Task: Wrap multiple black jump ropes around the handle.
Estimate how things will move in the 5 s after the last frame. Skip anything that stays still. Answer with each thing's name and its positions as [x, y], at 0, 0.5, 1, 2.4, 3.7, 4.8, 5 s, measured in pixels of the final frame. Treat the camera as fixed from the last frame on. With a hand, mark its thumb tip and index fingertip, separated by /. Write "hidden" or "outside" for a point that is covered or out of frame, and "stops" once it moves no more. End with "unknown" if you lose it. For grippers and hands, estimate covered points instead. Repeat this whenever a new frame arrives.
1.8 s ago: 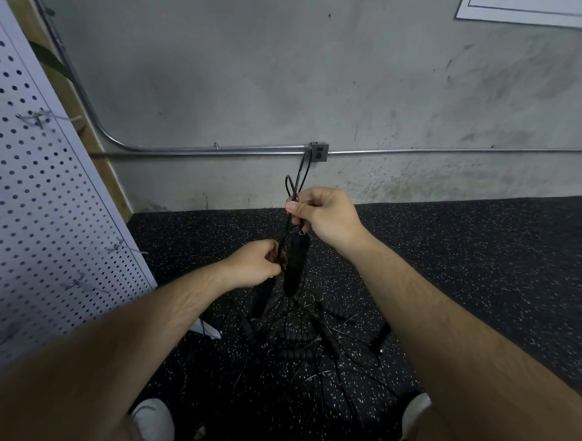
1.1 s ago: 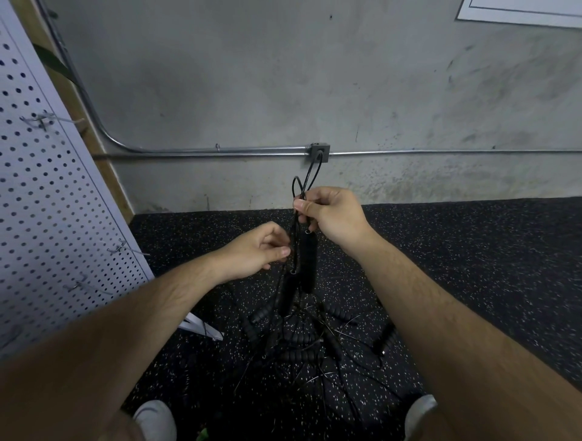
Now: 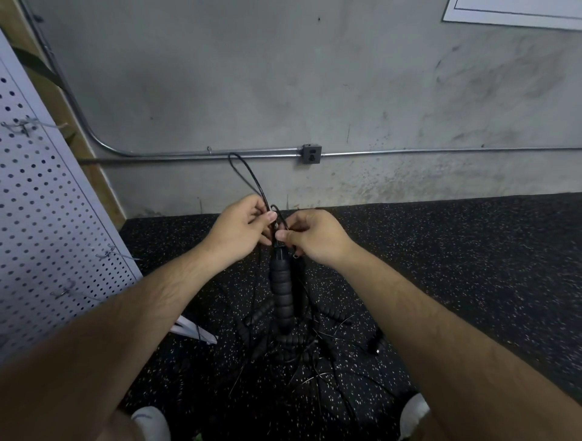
black jump rope with foam handles: [286, 282] [281, 284] [291, 279] [265, 249] [283, 256] [269, 232] [266, 235]
left hand: [271, 215]/[267, 219] [275, 216]/[273, 220] [270, 214]/[263, 220] [247, 181]/[249, 187] [275, 199]/[277, 199] [254, 250]/[248, 216] [263, 256]/[256, 209]
right hand: [277, 234]/[282, 236] [274, 229]/[279, 237] [277, 232]/[281, 239] [294, 232]/[296, 243] [270, 221]/[280, 211] [281, 254]/[284, 215] [276, 250]/[281, 216]

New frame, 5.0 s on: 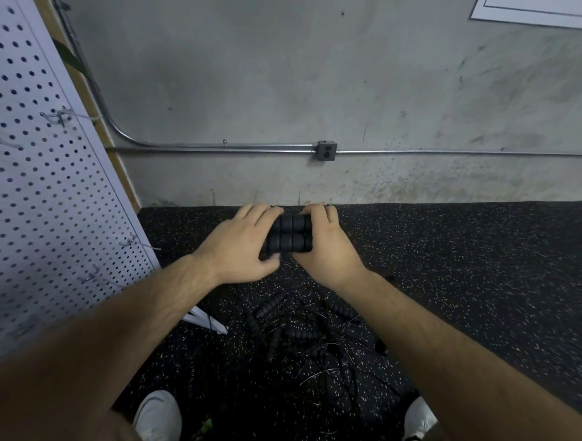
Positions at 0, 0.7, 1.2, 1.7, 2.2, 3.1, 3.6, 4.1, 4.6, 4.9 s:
black jump rope with foam handles: [287, 233] [245, 196] [223, 222] [252, 235] [255, 240] [252, 208] [265, 241] [303, 252] [261, 216] [279, 251]
left hand: [284, 253]/[278, 207] [254, 214]/[245, 179] [226, 246]/[226, 202] [253, 258]/[247, 203] [258, 258]/[245, 217] [263, 226]/[242, 196] [269, 262]/[260, 221] [294, 277]/[298, 230] [256, 237]/[252, 198] [269, 268]/[278, 229]
right hand: [296, 248]/[303, 215] [201, 252]/[200, 263] [262, 227]/[269, 248] [270, 235]/[286, 244] [276, 242]/[280, 237] [264, 250]/[264, 268] [302, 215]/[305, 218] [314, 226]/[313, 233] [278, 256]/[290, 275] [306, 224]/[309, 229]

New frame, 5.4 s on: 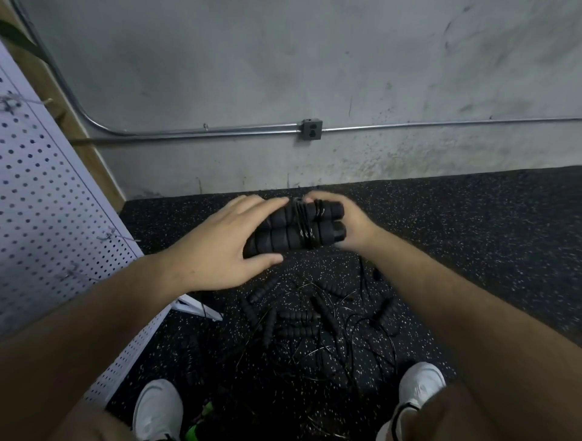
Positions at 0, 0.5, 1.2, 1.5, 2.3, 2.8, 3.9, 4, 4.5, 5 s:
black jump rope with foam handles: [295, 227] [248, 207] [293, 235] [251, 198] [300, 247] [253, 209] [270, 215] [268, 215] [255, 237] [305, 245]
left hand: [280, 252]/[284, 193] [239, 229]/[238, 183] [277, 260]/[282, 207] [240, 224]/[239, 177] [280, 278]/[279, 227] [236, 230]/[233, 201] [260, 243]/[248, 203] [255, 238]/[244, 201] [257, 257]/[257, 231] [290, 271]/[279, 220]
right hand: [302, 214]/[299, 227] [266, 247]/[278, 262] [299, 227]/[298, 237] [244, 267]/[259, 282] [300, 217]/[305, 230] [236, 273]/[258, 288] [252, 258]/[267, 277] [250, 264]/[262, 281] [255, 244]/[267, 247] [292, 233]/[295, 244]

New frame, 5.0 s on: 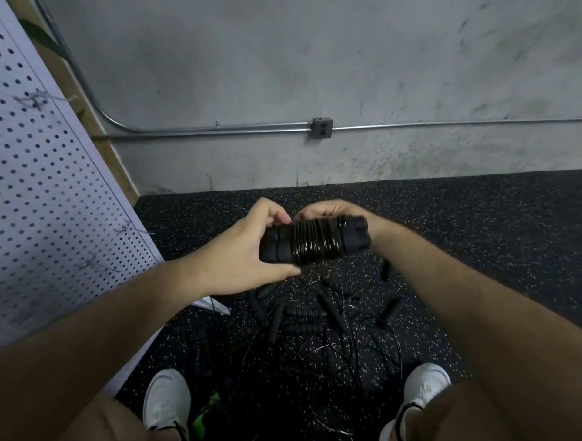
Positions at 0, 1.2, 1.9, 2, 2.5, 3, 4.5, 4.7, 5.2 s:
black jump rope with foam handles: [314, 240] [251, 177] [263, 182] [265, 183] [269, 189] [267, 198] [267, 194] [267, 206] [278, 229]
left hand: [298, 265]/[288, 216] [245, 213]/[249, 173] [258, 222]/[255, 174] [262, 224]/[261, 176] [262, 236]/[270, 177] [264, 239]/[273, 181] [273, 226]/[276, 172] [271, 226]/[262, 187] [276, 218]/[280, 209]
right hand: [301, 229]/[304, 239] [257, 237]/[247, 207] [290, 229]/[299, 228] [287, 230]/[295, 228] [276, 230]/[283, 226] [281, 225]/[283, 225] [278, 216]/[275, 215] [280, 210]/[271, 187] [280, 207]/[287, 208]

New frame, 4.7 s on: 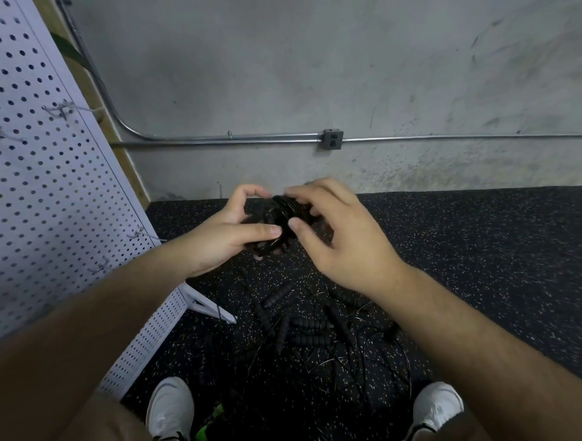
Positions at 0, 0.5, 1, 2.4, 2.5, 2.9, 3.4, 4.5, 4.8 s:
black jump rope with foam handles: [282, 218] [291, 241] [309, 266] outside outside hidden hidden hidden hidden
black jump rope with foam handles: hidden hidden hidden hidden hidden hidden hidden [286, 396] [303, 400]
left hand: [285, 238]/[276, 199] [290, 230]/[293, 221] [284, 251]/[295, 239] [256, 422]/[254, 429] [247, 417]/[245, 421] [245, 397]/[248, 387] [233, 383]/[238, 373] [274, 396]/[283, 382] [287, 391]/[287, 387]
right hand: [295, 223]/[287, 199] [294, 219]/[300, 220] [302, 213]/[306, 220] outside/[262, 421] outside/[255, 430] [260, 413]/[260, 401] [272, 398]/[267, 387] [287, 415]/[297, 397] [313, 403]/[307, 397]

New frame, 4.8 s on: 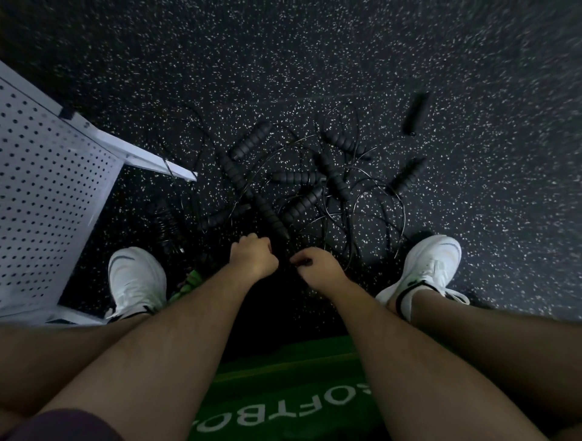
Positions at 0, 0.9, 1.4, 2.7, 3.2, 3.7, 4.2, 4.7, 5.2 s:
black jump rope with foam handles: [287, 264] outside outside outside outside hidden hidden outside outside
left hand: [268, 256]/[268, 251] outside unknown
right hand: [300, 268]/[293, 261] outside unknown

